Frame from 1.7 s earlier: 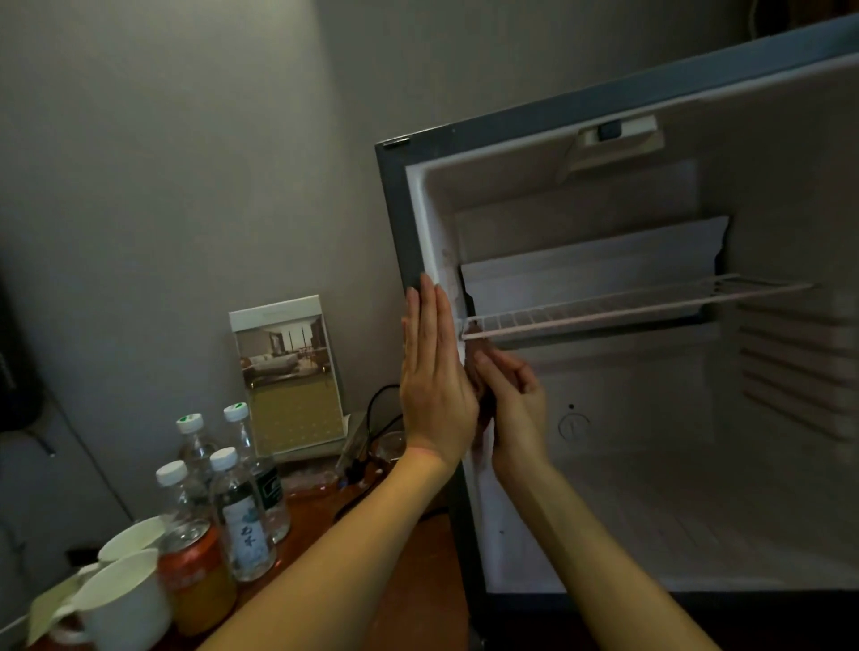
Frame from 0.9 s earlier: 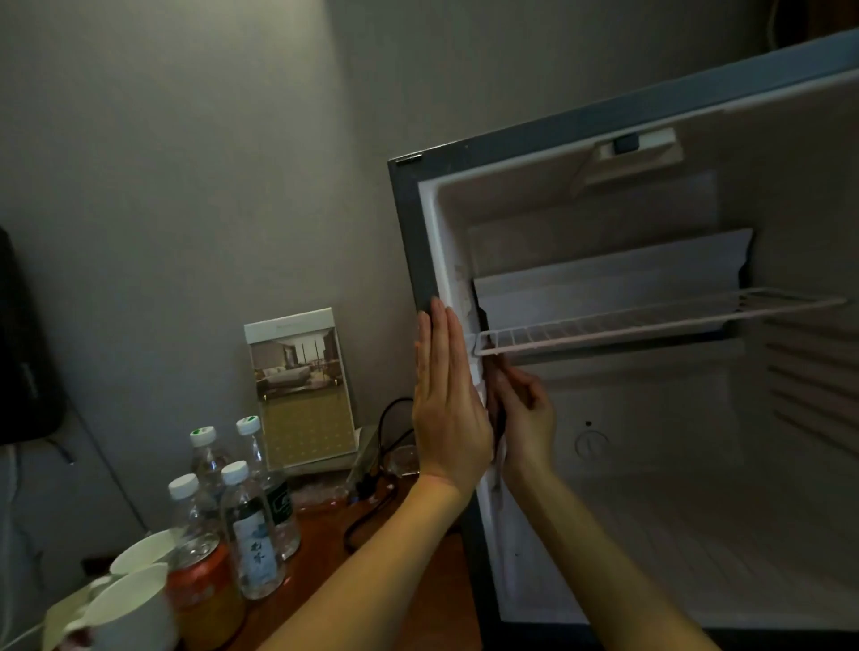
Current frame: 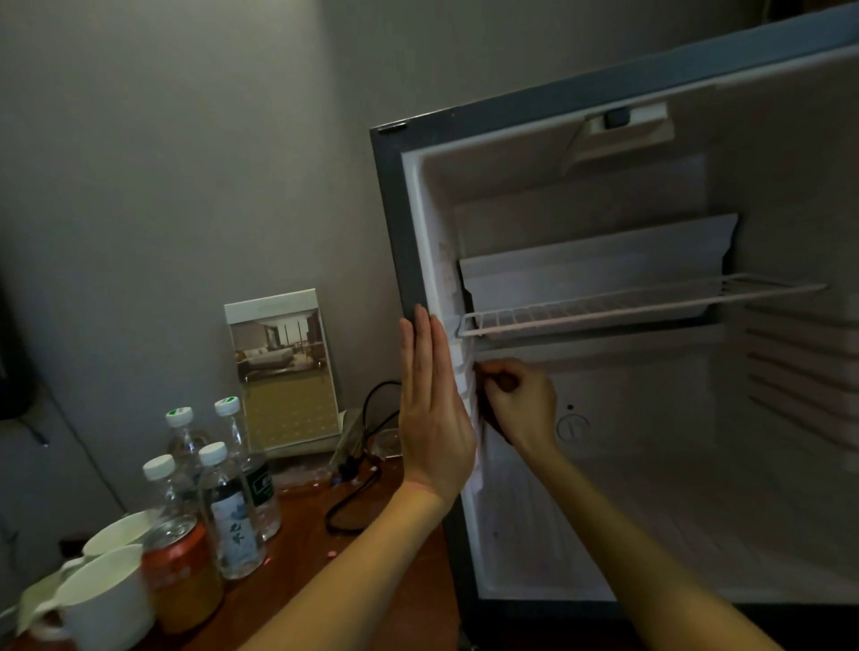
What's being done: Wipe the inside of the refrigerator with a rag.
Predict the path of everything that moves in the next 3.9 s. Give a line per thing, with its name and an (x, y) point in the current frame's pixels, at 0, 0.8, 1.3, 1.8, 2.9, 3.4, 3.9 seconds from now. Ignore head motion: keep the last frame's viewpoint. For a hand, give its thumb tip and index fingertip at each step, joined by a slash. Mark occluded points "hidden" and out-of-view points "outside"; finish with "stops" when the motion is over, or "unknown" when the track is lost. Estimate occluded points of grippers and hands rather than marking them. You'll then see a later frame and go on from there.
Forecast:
brown rag: (491, 397) (494, 412) (490, 423) (494, 426) (496, 484) (492, 448) (493, 453)
left hand: (447, 369)/(432, 315) (450, 377)/(424, 324) (457, 387)/(433, 336) (455, 394)/(433, 344) (456, 404)/(432, 348) (452, 405)/(438, 353) (458, 403)/(438, 355)
right hand: (487, 379)/(474, 371) (484, 386)/(475, 380) (487, 390)/(474, 375) (487, 403)/(482, 390) (488, 446)/(482, 447) (489, 409)/(485, 417) (491, 420)/(484, 414)

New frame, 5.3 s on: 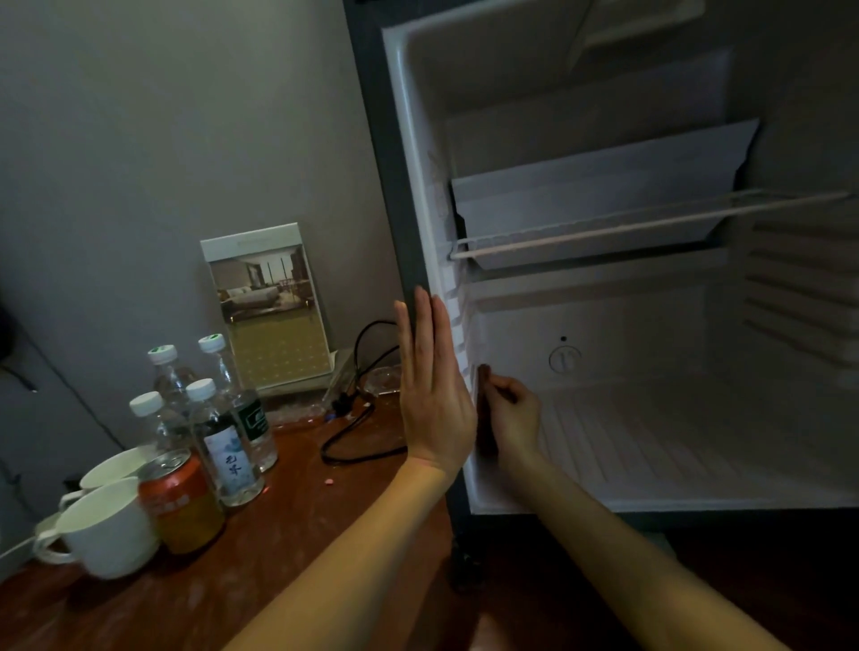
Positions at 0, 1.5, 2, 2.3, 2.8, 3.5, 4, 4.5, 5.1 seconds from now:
brown rag: (485, 407) (615, 248) (671, 237) (548, 262) (758, 232) (700, 419) (555, 397) (496, 387) (545, 468)
left hand: (447, 350)/(429, 296) (459, 320)/(458, 236) (474, 314)/(464, 228) (470, 316)/(462, 234) (480, 331)/(461, 232) (525, 459)/(498, 412) (527, 458)/(493, 403) (551, 546)/(512, 453) (526, 466)/(515, 430)
right hand: (487, 376)/(476, 386) (615, 251)/(617, 219) (669, 234)/(665, 238) (538, 263)/(535, 245) (761, 217)/(739, 204) (685, 405)/(697, 436) (547, 395)/(545, 396) (483, 392)/(490, 389) (528, 475)/(515, 468)

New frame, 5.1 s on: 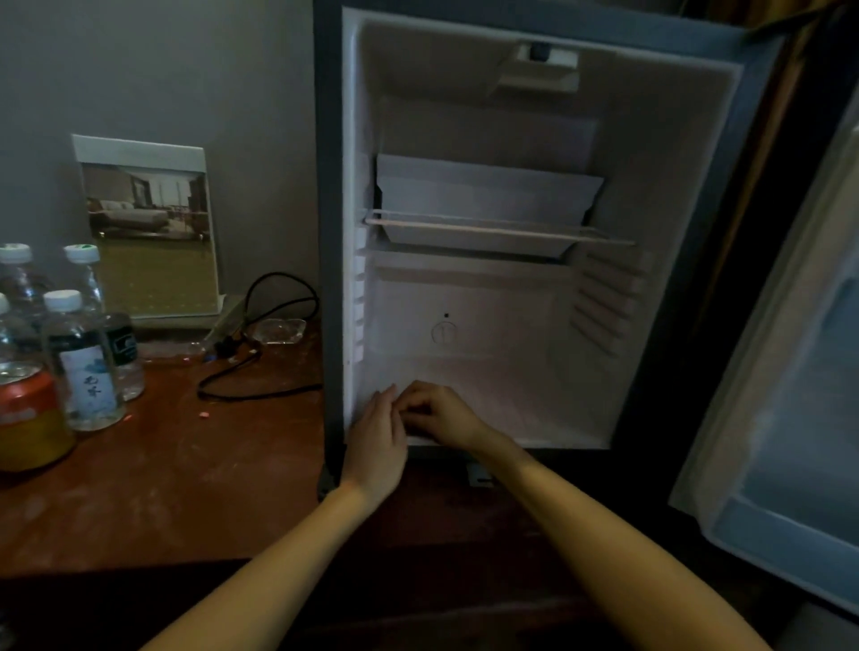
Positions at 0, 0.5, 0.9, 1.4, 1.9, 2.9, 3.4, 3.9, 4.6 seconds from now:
brown rag: (413, 413) (587, 435) (672, 427) (785, 343) outside (673, 309) (556, 369) (527, 361) (558, 378)
refrigerator door with blue shelves: (792, 369) (792, 369) (792, 369) outside outside stops
left hand: (399, 409)/(395, 381) (583, 406)/(582, 398) (657, 397)/(664, 390) (773, 304)/(741, 288) outside (661, 298)/(664, 294) (556, 355)/(530, 350) (521, 356)/(533, 351) (565, 376)/(565, 385)
right hand: (399, 417)/(389, 412) (580, 397)/(593, 393) (702, 380)/(687, 357) outside outside (693, 322)/(702, 299) (618, 343)/(645, 300) (626, 370)/(662, 341) (627, 372)/(660, 342)

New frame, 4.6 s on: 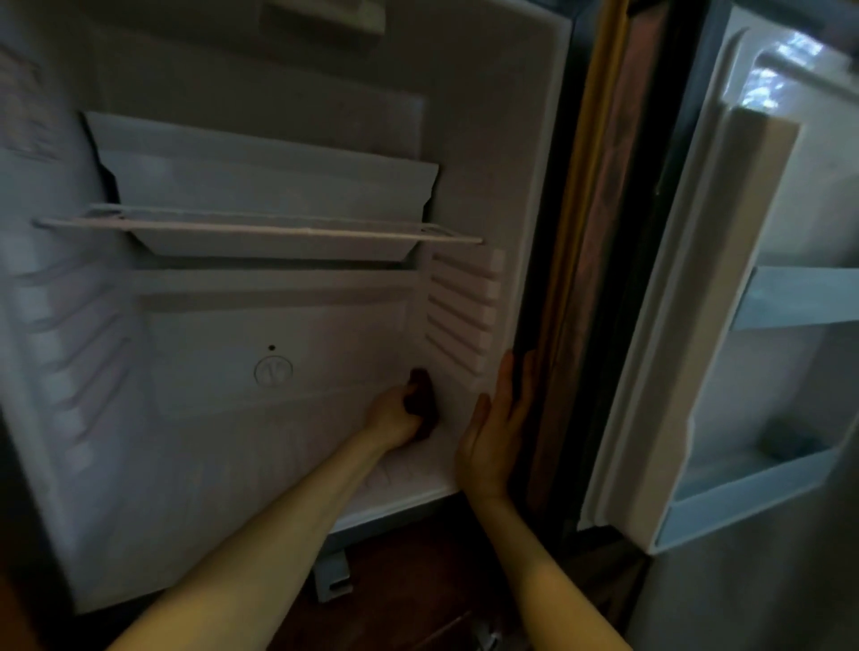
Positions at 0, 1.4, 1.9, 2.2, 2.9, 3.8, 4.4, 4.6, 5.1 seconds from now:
brown rag: (420, 401) (302, 412) (372, 395) (310, 420) (311, 413) (316, 419) (220, 416) (364, 397) (377, 444)
left hand: (427, 399)/(428, 408) (253, 446)/(226, 419) (254, 448)/(225, 421) (263, 453)/(225, 422) (249, 451)/(213, 425) (237, 450)/(229, 434) (174, 440)/(159, 407) (172, 445)/(162, 410) (171, 519)/(176, 464)
right hand: (491, 390)/(520, 351) (302, 432)/(273, 424) (340, 410)/(345, 399) (284, 453)/(276, 424) (274, 447)/(284, 419) (312, 449)/(295, 417) (221, 443)/(203, 414) (354, 417)/(344, 402) (360, 475)/(352, 465)

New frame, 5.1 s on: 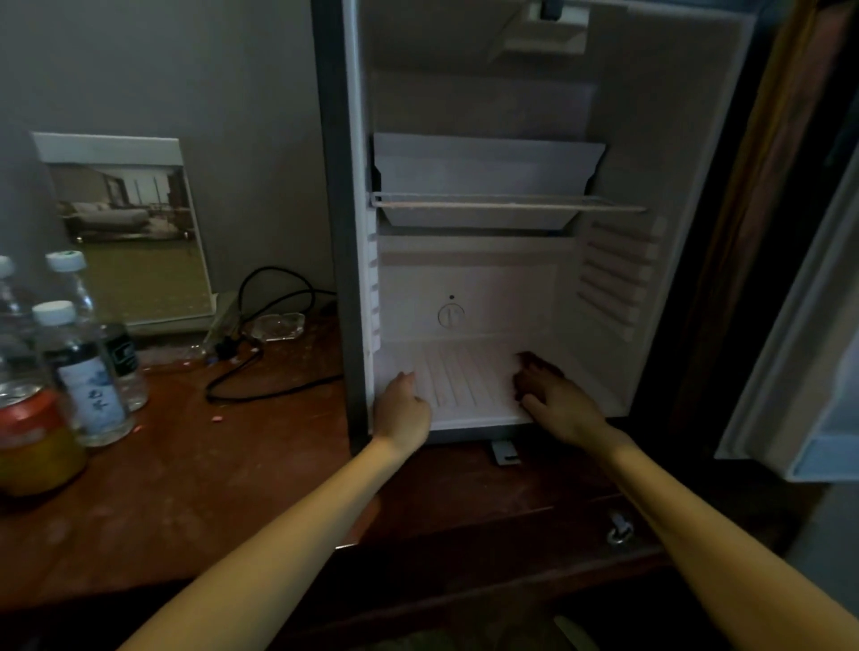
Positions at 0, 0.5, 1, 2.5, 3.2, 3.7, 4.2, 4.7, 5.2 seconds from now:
brown rag: (534, 375) (405, 403) (454, 389) (381, 411) (569, 386) (582, 346) (608, 338) (592, 334) (603, 337)
left hand: (408, 395)/(404, 365) (388, 436)/(393, 382) (378, 445)/(396, 402) (346, 357)/(342, 294) (554, 364)/(545, 358) (580, 328)/(574, 312) (613, 339)/(619, 320) (596, 319)/(608, 304) (605, 327)/(619, 318)
right hand: (521, 395)/(513, 388) (408, 441)/(386, 398) (437, 417)/(427, 402) (365, 424)/(369, 378) (585, 387)/(599, 342) (625, 363)/(695, 368) (606, 363)/(662, 349) (605, 376)/(666, 346) (611, 386)/(666, 350)

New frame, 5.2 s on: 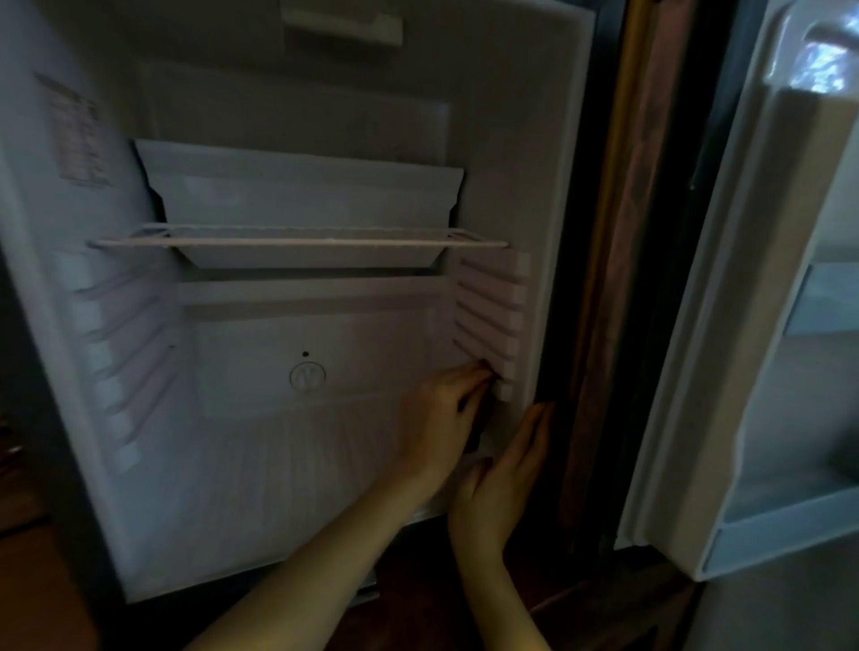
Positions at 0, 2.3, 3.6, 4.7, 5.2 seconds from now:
brown rag: (478, 399) (463, 358) (454, 359) (504, 405) hidden
left hand: (479, 386)/(494, 373) (454, 345)/(452, 322) (447, 325)/(446, 324) (497, 361)/(498, 360) unknown
right hand: (494, 458)/(548, 410) (487, 460)/(550, 410) (484, 472)/(545, 408) (461, 430)/(543, 403) unknown

